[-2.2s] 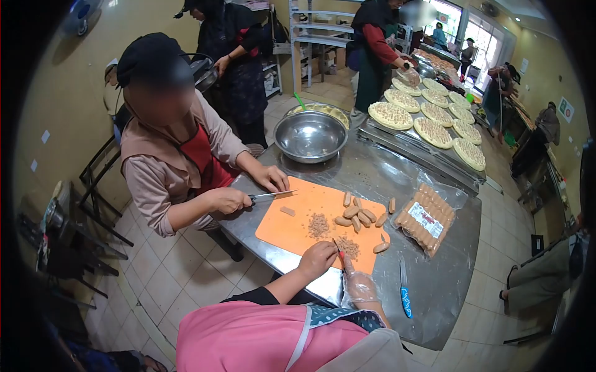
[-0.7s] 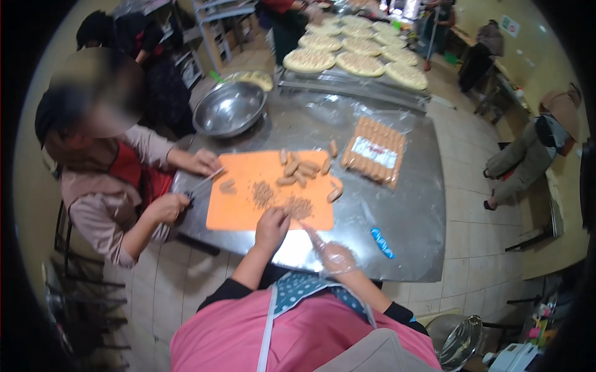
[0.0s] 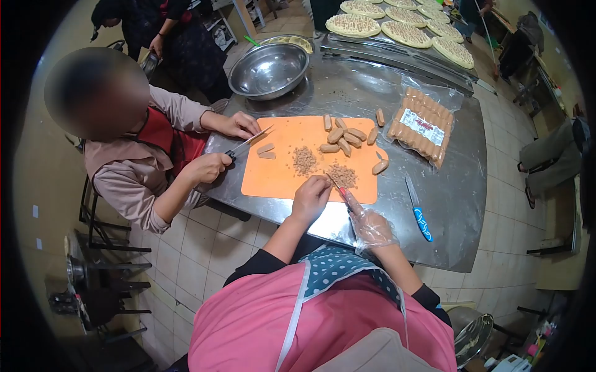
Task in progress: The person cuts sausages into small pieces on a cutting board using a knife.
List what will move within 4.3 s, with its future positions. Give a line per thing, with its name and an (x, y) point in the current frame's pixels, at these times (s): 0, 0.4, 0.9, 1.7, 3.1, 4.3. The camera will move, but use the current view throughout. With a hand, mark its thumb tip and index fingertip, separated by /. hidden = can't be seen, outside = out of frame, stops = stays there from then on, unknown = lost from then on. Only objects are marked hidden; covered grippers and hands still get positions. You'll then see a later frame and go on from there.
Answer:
red-handled knife: (341, 191) (336, 185) (347, 198) (353, 188) (372, 185) (370, 187)
right hand: (351, 218)/(347, 191) (349, 210)/(341, 186) (360, 226)/(354, 201) (360, 214)/(361, 189) (371, 211)/(375, 193) (369, 213)/(375, 191)

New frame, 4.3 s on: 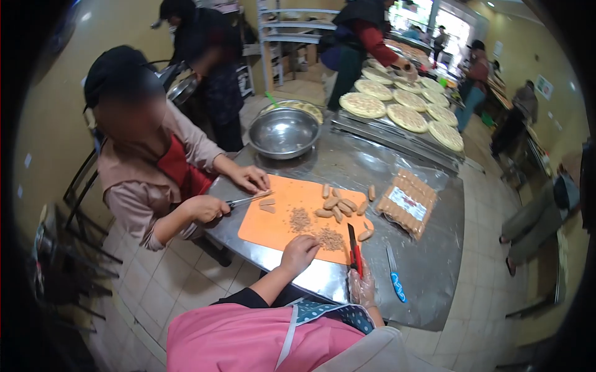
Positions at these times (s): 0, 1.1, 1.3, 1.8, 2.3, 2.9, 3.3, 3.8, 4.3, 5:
right hand: (351, 273)/(359, 255) (352, 266)/(365, 249) (356, 267)/(370, 250) (357, 268)/(371, 251) (357, 268)/(371, 250) (356, 269)/(370, 252) (355, 269)/(369, 252) (355, 270)/(370, 253) (355, 268)/(370, 254) (352, 270)/(365, 251)

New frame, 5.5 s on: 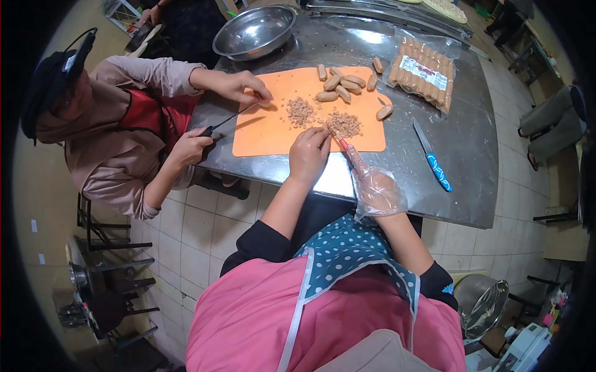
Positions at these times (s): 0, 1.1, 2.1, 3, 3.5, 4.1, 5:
right hand: (362, 179)/(353, 147) (373, 195)/(361, 158) (355, 175)/(345, 145) (361, 181)/(356, 152) (363, 184)/(349, 143) (358, 183)/(348, 147) unknown

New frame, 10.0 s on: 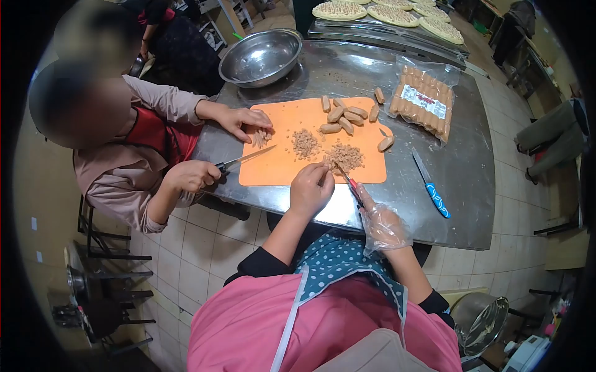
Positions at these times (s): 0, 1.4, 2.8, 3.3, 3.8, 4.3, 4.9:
red-handled knife: (351, 183) (342, 176) (338, 177) (350, 191) (336, 177) (345, 191) (336, 181)
right hand: (364, 215)/(360, 185) (361, 209)/(352, 180) (357, 210)/(349, 181) (371, 226)/(361, 195) (356, 210)/(346, 180) (368, 228)/(355, 194) (359, 215)/(348, 184)

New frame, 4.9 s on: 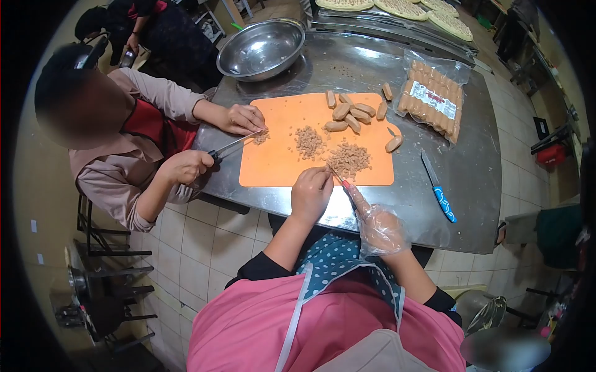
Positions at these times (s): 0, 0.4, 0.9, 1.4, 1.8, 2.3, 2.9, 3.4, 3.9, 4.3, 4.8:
red-handled knife: (343, 183) (343, 185) (354, 189) (342, 185) (343, 187) (343, 184) (335, 180) (352, 192) (340, 187) (334, 180) (347, 194)
right hand: (366, 220)/(355, 187) (365, 225)/(353, 188) (368, 226)/(363, 192) (363, 222)/(353, 189) (365, 223)/(352, 191) (363, 219)/(356, 191) (357, 224)/(348, 187) (368, 227)/(362, 199) (363, 221)/(350, 191) (360, 215)/(344, 186) (369, 229)/(354, 194)

